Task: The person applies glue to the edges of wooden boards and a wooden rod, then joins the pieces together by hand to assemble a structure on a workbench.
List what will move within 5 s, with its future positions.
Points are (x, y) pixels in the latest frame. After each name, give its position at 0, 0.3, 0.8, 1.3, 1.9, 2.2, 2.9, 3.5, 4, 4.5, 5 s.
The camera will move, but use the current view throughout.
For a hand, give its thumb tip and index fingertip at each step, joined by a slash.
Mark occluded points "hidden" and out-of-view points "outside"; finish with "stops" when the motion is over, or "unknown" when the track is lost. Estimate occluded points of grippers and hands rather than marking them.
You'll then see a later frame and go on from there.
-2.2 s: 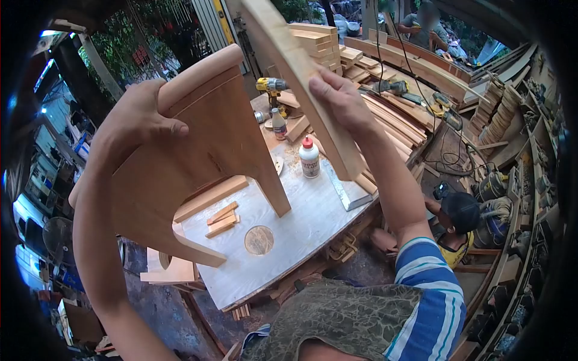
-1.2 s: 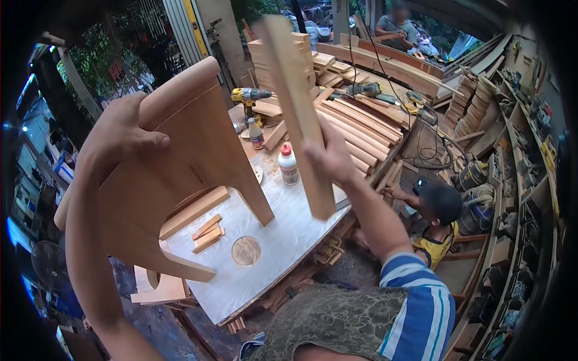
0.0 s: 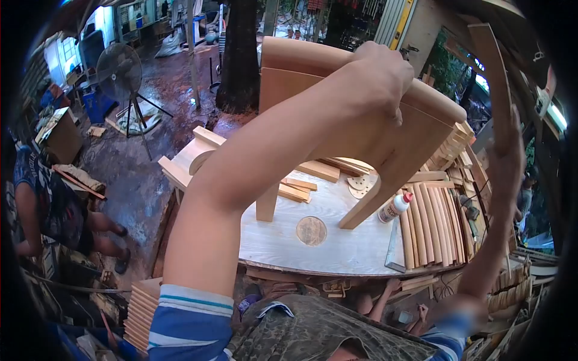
arched wooden panel with rounded top rail: (361, 135) (356, 131) (376, 128) (363, 125) (332, 105) (336, 102) (361, 123) (385, 130) (419, 151) stops
long curved wooden block: (499, 99) (504, 94) (477, 110) (464, 93) (385, 15) (359, 18) (464, 82) (438, 167) (420, 202) (377, 230) (434, 155)
left hand: (392, 119)/(388, 86) (385, 111)/(378, 80) (390, 114)/(381, 78) (382, 110)/(380, 73) (391, 97)/(387, 66) (388, 96)/(392, 68) (347, 101)/(345, 64) (350, 108)/(354, 68) (430, 140)/(422, 106) (429, 140)/(420, 104) (427, 148)/(424, 109)
right hand: (498, 143)/(513, 106) (504, 135)/(509, 93) (492, 139)/(486, 107) (488, 123)/(472, 79) (386, 48)/(360, 4) (405, 57)/(365, 3) (476, 114)/(469, 87) (498, 113)/(495, 79) (410, 220)/(426, 200) (378, 241)/(396, 226) (425, 214)/(439, 188)

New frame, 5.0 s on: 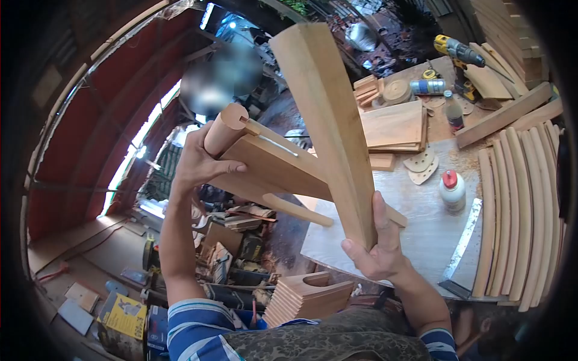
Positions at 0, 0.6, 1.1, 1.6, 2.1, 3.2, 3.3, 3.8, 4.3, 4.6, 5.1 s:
arched wooden panel with rounded top rail: (266, 171) (250, 172) (240, 172) (233, 179) (227, 181) (239, 178) (231, 182) (232, 182) (239, 164) (244, 156) (236, 180)
long curved wooden block: (336, 135) (280, 156) (245, 131) (169, 197) (169, 184) (127, 205) (123, 176) (174, 181) (149, 187) (169, 182) (145, 195)
left hand: (248, 172)/(236, 127) (247, 165)/(235, 127) (241, 157)/(222, 121) (221, 164)/(209, 146) (215, 171)/(211, 152) (226, 169)/(215, 148) (219, 170)/(209, 148) (223, 169)/(208, 149) (228, 160)/(200, 142) (215, 153)/(212, 136) (228, 167)/(209, 146)
right hand: (349, 241)/(377, 190) (330, 244)/(339, 190) (284, 238)/(264, 151) (163, 196)/(150, 151) (163, 208)/(160, 160) (136, 193)/(124, 154) (131, 178)/(128, 137) (168, 199)/(166, 151) (146, 200)/(148, 172) (164, 202)/(163, 167) (147, 184)/(144, 139)

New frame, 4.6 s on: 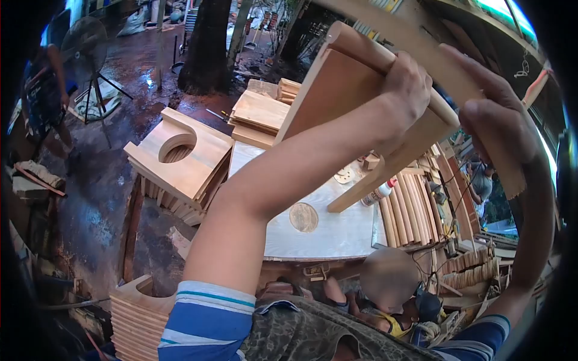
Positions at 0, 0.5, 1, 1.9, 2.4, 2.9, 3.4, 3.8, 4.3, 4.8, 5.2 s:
arched wooden panel with rounded top rail: (352, 95) (384, 127) (401, 129) (405, 133) (431, 155) (448, 191) (461, 291) (417, 309) (375, 309) (361, 300) (372, 303)
long curved wooden block: (447, 72) (496, 148) (498, 183) (359, 217) (362, 226) stops
left hand: (414, 97)/(416, 83) (399, 113)/(409, 80) (396, 102)/(408, 68) (432, 118)/(403, 76) (436, 144)/(427, 110) (479, 169)/(490, 125) (469, 280)/(488, 249) (407, 305)/(418, 288) (364, 312)/(372, 297) unknown
right hand: (467, 102)/(452, 55) (496, 130)/(491, 109) (506, 167)/(506, 134) (364, 239)/(371, 220) (357, 223)/(355, 196) (429, 221)/(415, 186) (447, 297)/(442, 273) (391, 309)/(384, 291) (354, 305)/(339, 298) (354, 299)/(340, 294) (347, 320)/(340, 323)

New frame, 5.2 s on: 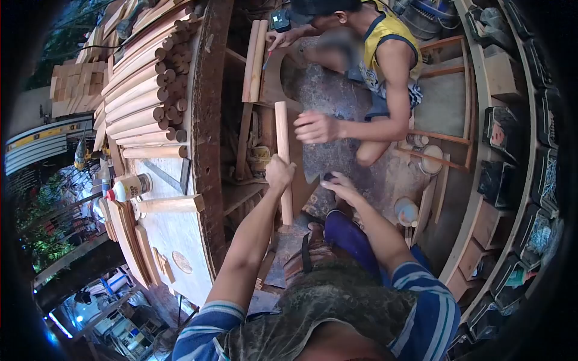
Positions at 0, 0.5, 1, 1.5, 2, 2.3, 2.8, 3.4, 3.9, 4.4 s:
arched wooden panel with rounded top rail: (291, 158) (303, 133) (299, 117) (301, 137) stops
bunch of small wooden strips: (163, 265) (163, 265) (163, 265) (163, 265) (163, 265) (163, 265) (162, 261) (159, 251) (140, 209) (134, 199)
left hand: (294, 165)/(280, 162) (302, 136)/(294, 132) (307, 142)/(298, 139) (288, 213)/(269, 200) (217, 268)/(212, 260) (179, 278)/(172, 274) (172, 269)/(156, 263) (166, 255)/(162, 258) (138, 209)/(140, 208) (138, 228)/(133, 227)
right hand: (322, 183)/(333, 174) (374, 223)/(381, 217) (379, 217)/(386, 210) (354, 198)/(362, 190) (336, 200)/(342, 189) (284, 221)/(284, 213) (204, 230)/(198, 220) (203, 229)/(197, 219) (234, 229)/(232, 216) (248, 227)/(252, 222)

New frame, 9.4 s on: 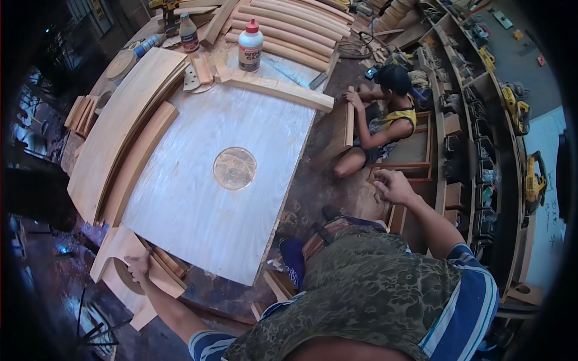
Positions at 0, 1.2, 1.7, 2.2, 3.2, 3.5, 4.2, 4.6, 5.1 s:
arched wooden panel with grooved edge: (134, 273) (432, 200) (410, 155) (416, 164) (127, 35) (92, 52) outside hidden hidden
white glue bottle with red cap: (250, 48) (250, 48) (250, 48) (250, 48) (250, 48) (250, 45) outside hidden hidden
left hand: (149, 251)/(123, 257) (465, 193)/(372, 165) (441, 127)/(363, 91) (468, 114)/(357, 89) unknown
right hand: (377, 186)/(375, 176) (465, 205)/(393, 160) (443, 152)/(389, 119) (468, 162)/(397, 107) (264, 63)/(253, 53) (267, 45)/(238, 57) outside unknown

